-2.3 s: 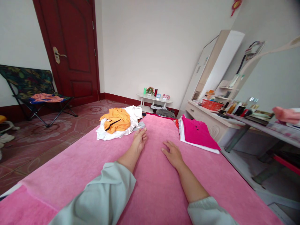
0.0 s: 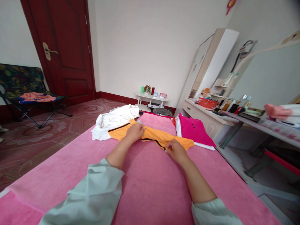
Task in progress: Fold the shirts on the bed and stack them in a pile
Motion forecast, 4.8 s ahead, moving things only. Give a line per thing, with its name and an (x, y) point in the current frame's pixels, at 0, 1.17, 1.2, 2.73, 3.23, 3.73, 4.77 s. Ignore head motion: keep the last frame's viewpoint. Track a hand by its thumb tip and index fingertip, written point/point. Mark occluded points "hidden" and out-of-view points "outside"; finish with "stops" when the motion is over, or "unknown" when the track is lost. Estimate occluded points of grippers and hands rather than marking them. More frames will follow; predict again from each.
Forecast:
orange T-shirt with black trim: (153, 136) (157, 136) (156, 137) (164, 123) (160, 138) (158, 147) (160, 142)
left hand: (144, 130)/(143, 132) (135, 117)/(135, 119) (136, 117)/(136, 119) (139, 108)/(142, 104) unknown
right hand: (167, 151)/(167, 149) (172, 138)/(172, 138) (172, 138)/(172, 138) (209, 124)/(215, 120) unknown

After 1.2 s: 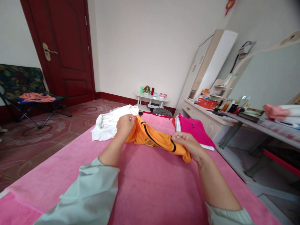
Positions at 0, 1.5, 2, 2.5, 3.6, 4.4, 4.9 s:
orange T-shirt with black trim: (156, 137) (164, 123) (160, 138) (158, 147) (160, 143) (156, 162) (148, 159)
left hand: (135, 117)/(136, 120) (138, 109)/(141, 105) unknown
right hand: (172, 138)/(172, 138) (208, 124)/(214, 120) unknown

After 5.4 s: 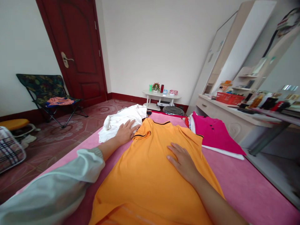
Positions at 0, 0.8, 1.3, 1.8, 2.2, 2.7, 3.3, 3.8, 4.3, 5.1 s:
orange T-shirt with black trim: (155, 169) (156, 164) (156, 163) (162, 164) (162, 164) (169, 160) (173, 160) (172, 160) (170, 159) (163, 165)
left hand: (134, 133)/(140, 125) (143, 129)/(144, 124) (125, 117)/(125, 118) (161, 134)/(159, 127) (165, 139)/(160, 132) (165, 139)/(160, 132) (165, 139)/(161, 132) (165, 139)/(161, 132) (165, 139)/(161, 132) (150, 130)/(151, 126)
right hand: (169, 156)/(168, 148) (170, 156)/(168, 148) (170, 155)/(169, 148) (170, 156)/(169, 148) (170, 155)/(168, 148) (186, 134)/(188, 131) (211, 130)/(214, 128) unknown

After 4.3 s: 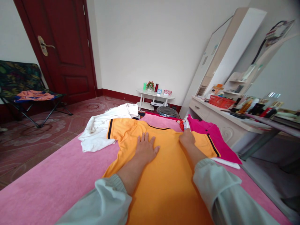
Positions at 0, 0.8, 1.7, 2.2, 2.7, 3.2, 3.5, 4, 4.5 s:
orange T-shirt with black trim: (164, 169) (156, 179) stops
left hand: (159, 146)/(154, 137) (143, 136)/(144, 131) (133, 147)/(134, 139) (109, 174)/(120, 172) (107, 188)/(120, 188) (159, 170)/(157, 158) (147, 154)/(144, 145) (156, 139)/(151, 130) (154, 139)/(150, 131)
right hand: (182, 134)/(184, 130) (162, 154)/(165, 144) (169, 159)/(172, 149) (182, 176)/(182, 163) (199, 207)/(194, 189) (179, 172)/(180, 163) (179, 159)/(182, 154) (168, 139)/(171, 133) (169, 139)/(172, 133)

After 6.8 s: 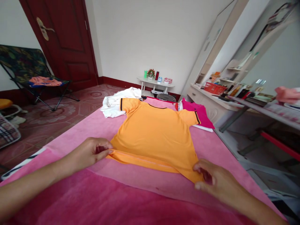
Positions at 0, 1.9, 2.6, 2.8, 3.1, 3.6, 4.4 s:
left hand: (112, 153)/(111, 155) (103, 147)/(94, 150) (126, 106)/(119, 106) (126, 106)/(121, 107) (138, 100)/(136, 99) (144, 118)/(144, 118) (131, 146)/(131, 144)
right hand: (195, 182)/(195, 173) (187, 150)/(193, 154) (159, 134)/(157, 136) (159, 134)/(157, 136) (160, 134)/(157, 135) (162, 134)/(159, 130) (153, 111)/(152, 110)

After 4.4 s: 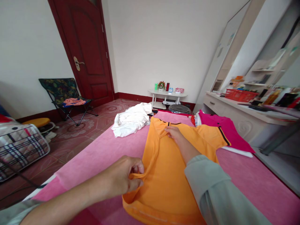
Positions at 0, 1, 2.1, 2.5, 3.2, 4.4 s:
orange T-shirt with black trim: (168, 162) (177, 159) (167, 146) (167, 146) (183, 166) (181, 178)
left hand: (139, 183)/(139, 179) (174, 144)/(167, 132) (173, 143)/(163, 133) (166, 140)/(162, 133) (167, 141)/(164, 135) (168, 141)/(173, 136)
right hand: (165, 129)/(165, 127) (179, 133)/(177, 129) (166, 125)/(167, 121) (164, 125)/(166, 122) (218, 137)/(223, 139) outside

